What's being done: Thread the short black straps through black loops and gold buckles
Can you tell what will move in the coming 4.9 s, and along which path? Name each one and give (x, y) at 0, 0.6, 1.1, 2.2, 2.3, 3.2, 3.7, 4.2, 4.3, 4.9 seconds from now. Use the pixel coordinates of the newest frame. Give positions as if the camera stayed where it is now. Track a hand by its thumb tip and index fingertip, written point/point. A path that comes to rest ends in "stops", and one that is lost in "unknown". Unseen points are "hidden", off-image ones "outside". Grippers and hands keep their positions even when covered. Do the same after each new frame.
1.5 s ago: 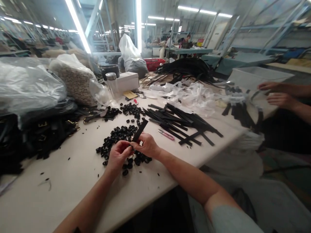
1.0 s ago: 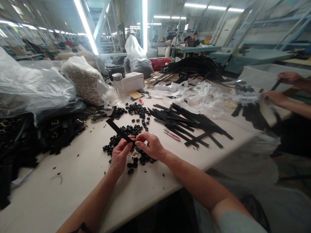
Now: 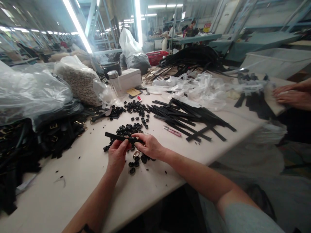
short black strap with gold buckle: (124, 138) (128, 138) (125, 139) (130, 140) (129, 143) (156, 118) (154, 118) (154, 118) (153, 119) (138, 139)
small black loop: hidden hidden hidden hidden hidden hidden hidden hidden (140, 112) (118, 141)
left hand: (126, 139)/(125, 138) (127, 140)/(124, 140) (119, 137)/(116, 136) (130, 142)/(129, 141) (129, 142)/(129, 142) (86, 231)/(125, 226) (137, 115)/(136, 116) (143, 115)/(142, 116) (144, 116)/(143, 116) (117, 142)/(115, 143)
right hand: (136, 144)/(132, 138) (134, 145)/(134, 146) (134, 145)/(132, 138) (132, 149)/(128, 136) (132, 150)/(127, 138) (154, 120)/(154, 120) (153, 121)/(153, 122) (153, 121)/(152, 121) (152, 121)/(151, 121) (139, 142)/(137, 140)

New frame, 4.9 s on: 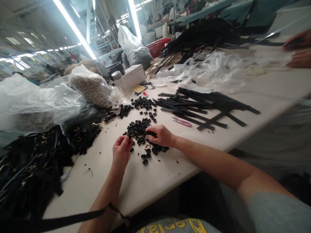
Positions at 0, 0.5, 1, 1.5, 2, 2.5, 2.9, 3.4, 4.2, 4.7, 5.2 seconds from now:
short black strap with gold buckle: (147, 133) (132, 133) (134, 135) (135, 135) (136, 142) (135, 145) (134, 137) (136, 138) (130, 138) stops
small black loop: (129, 137) (123, 134) (126, 134) (127, 134) (131, 144) (130, 147) (127, 136) (132, 137) (119, 135) stops
left hand: (128, 138)/(126, 139) (121, 135)/(120, 133) (124, 134)/(123, 132) (125, 136)/(125, 133) (128, 143)/(130, 142) (128, 145)/(130, 145) (127, 136)/(126, 136) (132, 138)/(130, 136) (117, 134)/(118, 135) (119, 135)/(120, 135) (116, 135)/(118, 135)
right hand: (148, 136)/(146, 135) (133, 136)/(131, 136) (136, 137)/(133, 137) (138, 138)/(136, 139) (141, 144)/(139, 146) (142, 146)/(138, 148) (139, 140)/(137, 141) (138, 140)/(136, 140) (138, 142)/(140, 144) (137, 142)/(139, 145) (138, 139)/(142, 141)

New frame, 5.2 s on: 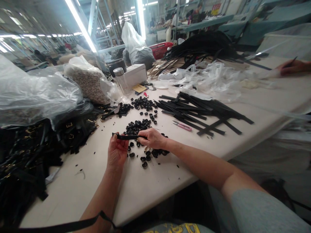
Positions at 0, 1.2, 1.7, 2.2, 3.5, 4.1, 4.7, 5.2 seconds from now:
short black strap with gold buckle: (131, 137) (149, 162) (152, 167) (122, 138) (125, 142) (127, 140) (126, 137) (125, 133)
small black loop: (118, 136) hidden hidden (132, 137) (136, 140) (136, 137) stops
right hand: (139, 140)/(143, 143) (150, 156)/(137, 155) (151, 151)/(138, 152) (136, 139)/(136, 140) (137, 139)/(140, 141) (140, 136)/(142, 137) stops

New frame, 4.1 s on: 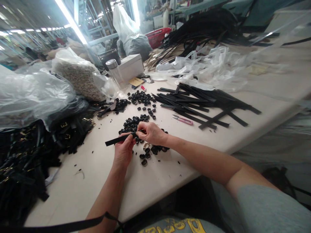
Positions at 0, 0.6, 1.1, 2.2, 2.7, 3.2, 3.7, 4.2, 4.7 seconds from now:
short black strap with gold buckle: (124, 138) (122, 135) (122, 131) (121, 132) hidden hidden hidden hidden hidden
short black strap: hidden hidden hidden hidden hidden hidden (167, 102) (139, 131) (140, 132)
right hand: (138, 133)/(139, 134) (134, 132)/(139, 135) (137, 134)/(137, 135) (132, 133)/(132, 131) (151, 108)/(149, 106) (171, 104)/(171, 104) (168, 104)/(168, 105) (140, 134)/(139, 131) (138, 136)/(140, 134)

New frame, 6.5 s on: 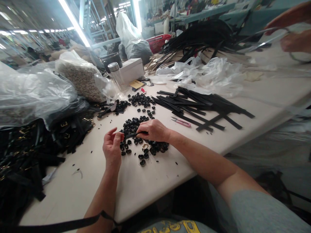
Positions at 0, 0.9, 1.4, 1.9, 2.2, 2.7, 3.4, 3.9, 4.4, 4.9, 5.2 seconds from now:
short black strap: (141, 133) (144, 131) (155, 126) (149, 131) (148, 131) (150, 135) (153, 126) (154, 125) (145, 133) (144, 133) (138, 134)
black loop: hidden hidden (139, 145) (132, 135) (132, 134) (135, 138) hidden hidden hidden hidden hidden
gold buckle: (145, 147) (145, 147) (145, 147) (145, 147) (145, 147) (145, 147) (144, 146) (148, 146) (130, 135) (130, 135) (134, 133)
left hand: (119, 134)/(116, 129) (130, 136)/(124, 130) (141, 145)/(142, 144) (130, 136)/(129, 137) (132, 135)/(129, 133) (139, 139)/(135, 137) (146, 148)/(142, 144) (153, 149)/(148, 148) (132, 136)/(129, 133) (130, 133)/(128, 130) (136, 135)/(132, 130)
right hand: (137, 135)/(139, 135) (133, 140)/(134, 136) (140, 126)/(143, 126) (136, 134)/(139, 133) (135, 135)/(140, 135) (133, 138)/(129, 129) (141, 127)/(144, 126) (140, 128)/(143, 127) (138, 135)/(135, 136) (137, 136)/(136, 138) (138, 136)/(138, 139)

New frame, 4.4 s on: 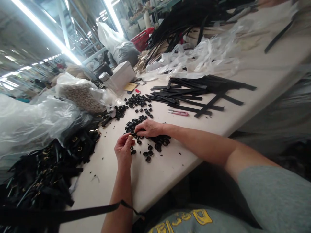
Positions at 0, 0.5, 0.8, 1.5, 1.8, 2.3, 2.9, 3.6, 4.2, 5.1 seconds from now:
short black strap: (145, 131) (143, 131) (138, 133) (137, 133) (138, 133) (135, 134) stops
right hand: (139, 134)/(137, 135) (137, 136)/(137, 137) (138, 136)/(139, 138) (137, 138)/(143, 138) (139, 137)/(144, 138) (140, 134)/(143, 137) (140, 136)/(143, 138) (138, 136)/(141, 138) (137, 137)/(142, 139) (138, 133)/(143, 134)

